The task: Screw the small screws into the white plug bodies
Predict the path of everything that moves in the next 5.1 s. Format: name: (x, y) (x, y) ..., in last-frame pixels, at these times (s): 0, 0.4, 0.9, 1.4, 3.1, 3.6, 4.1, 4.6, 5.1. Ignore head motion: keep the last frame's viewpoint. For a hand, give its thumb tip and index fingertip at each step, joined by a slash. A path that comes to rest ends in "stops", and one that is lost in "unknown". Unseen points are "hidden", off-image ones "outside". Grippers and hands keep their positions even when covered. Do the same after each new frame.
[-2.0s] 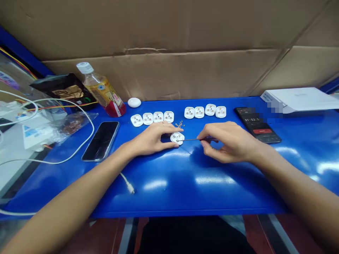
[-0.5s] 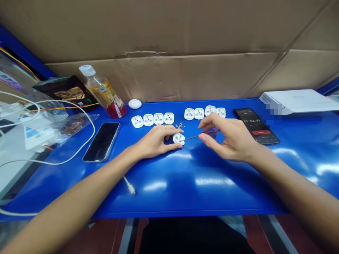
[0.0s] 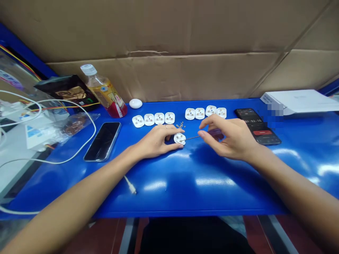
small red-handled screwdriver: (202, 135) (202, 135) (202, 134) (202, 134) (208, 121) (204, 123) (203, 122) (205, 124) (206, 127)
left hand: (184, 147)/(186, 133) (184, 148)/(187, 133) (184, 148)/(187, 134) (184, 148)/(187, 134) (185, 138)/(187, 113) unknown
right hand: (201, 133)/(201, 131) (201, 136)/(200, 131) (202, 137)/(201, 133) (200, 134)/(198, 128) (207, 117)/(210, 121) (203, 121)/(204, 122) (202, 120)/(204, 123) (205, 123)/(207, 127) (207, 126)/(208, 130)

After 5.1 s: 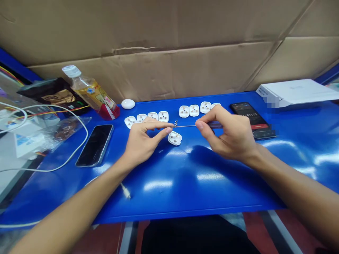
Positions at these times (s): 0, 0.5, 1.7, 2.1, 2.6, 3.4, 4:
small red-handled screwdriver: (198, 126) (198, 129) (197, 132) (197, 131) (197, 131) (196, 130) (197, 133)
left hand: (173, 128)/(174, 126) (172, 133)/(177, 131) (177, 146)/(177, 130) (177, 145)/(177, 129) (178, 145)/(177, 129) stops
right hand: (198, 125)/(200, 129) (197, 130)/(197, 131) (199, 133)/(199, 135) (200, 133)/(199, 135) (199, 133)/(199, 135) (195, 132)/(194, 128) (193, 129)/(193, 127)

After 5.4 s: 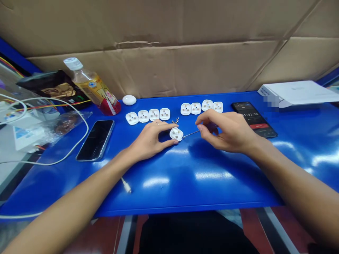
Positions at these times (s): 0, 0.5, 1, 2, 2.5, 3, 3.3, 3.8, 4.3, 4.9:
left hand: (180, 142)/(180, 126) (180, 135)/(181, 129) (181, 133)/(181, 131) (179, 141)/(180, 124) stops

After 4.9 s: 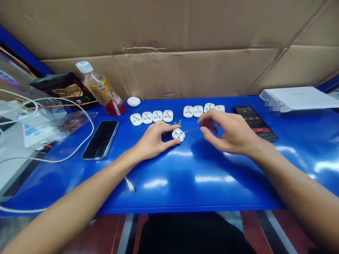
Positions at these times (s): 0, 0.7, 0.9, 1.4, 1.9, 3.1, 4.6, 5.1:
small red-handled screwdriver: (201, 127) (200, 128) (200, 129) (200, 129) (199, 130) (198, 128) (219, 127) (217, 126)
white plug body: (179, 135) (178, 135) (178, 135) (178, 134) (178, 134) (179, 135) (179, 113) (179, 113)
left hand: (182, 141)/(183, 126) (182, 141)/(183, 126) (182, 141)/(183, 126) (182, 141)/(182, 126) (182, 141)/(183, 126) (183, 141)/(185, 131) (134, 127)/(130, 116) (112, 150)/(101, 135)
right hand: (202, 129)/(200, 126) (200, 131)/(197, 122) (199, 130)/(200, 126) (200, 130)/(200, 125) (200, 133)/(198, 131) (194, 125)/(198, 131) (217, 125)/(220, 128) (216, 124)/(219, 126)

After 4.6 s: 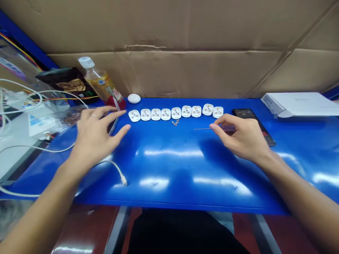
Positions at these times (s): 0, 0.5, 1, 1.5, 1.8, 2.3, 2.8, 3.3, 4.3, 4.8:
small red-handled screwdriver: (213, 128) (212, 127) (212, 127) (214, 127) (213, 126) (215, 127) (221, 131) (224, 127) (216, 123) (210, 129)
white plug body: (186, 111) (186, 111) (186, 111) (186, 111) (186, 111) (186, 111) (186, 111) (186, 111) (173, 140) (166, 140)
white plug body: (197, 111) (197, 111) (197, 111) (197, 111) (197, 111) (196, 110) (189, 132) (196, 125) (200, 112) (200, 112)
left hand: (131, 123)/(128, 113) (108, 144)/(99, 129) (108, 144)/(101, 134) (106, 143)/(93, 126) (148, 124)/(141, 101) (191, 117)/(198, 107) (186, 135)/(190, 123) (193, 131)/(201, 120) (174, 149)/(175, 131) (103, 152)/(98, 129)
right hand: (212, 126)/(215, 130) (211, 124)/(214, 127) (211, 125)/(213, 123) (213, 124)/(214, 122) (215, 125)/(214, 119) (217, 127)/(216, 119) (224, 129)/(223, 123) (228, 125)/(228, 120) (219, 126)/(219, 120) (212, 129)/(210, 124)

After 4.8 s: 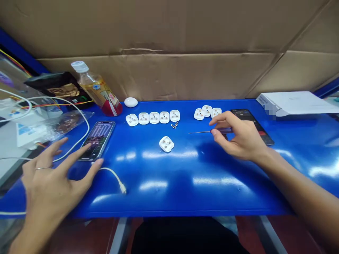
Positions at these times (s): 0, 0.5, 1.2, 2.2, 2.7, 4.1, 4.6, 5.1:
small red-handled screwdriver: (211, 131) (209, 124) (195, 123) (199, 128) (197, 137) (190, 139) stops
left hand: (99, 160)/(94, 136) (116, 146)/(105, 115) (168, 148)/(168, 127) (171, 141)/(169, 127) (169, 137)/(170, 135) (170, 146)/(171, 132) stops
right hand: (213, 131)/(211, 126) (210, 127)/(210, 123) (196, 124)/(197, 123) (202, 131)/(202, 131) (199, 141)/(199, 140) (192, 142)/(193, 141) stops

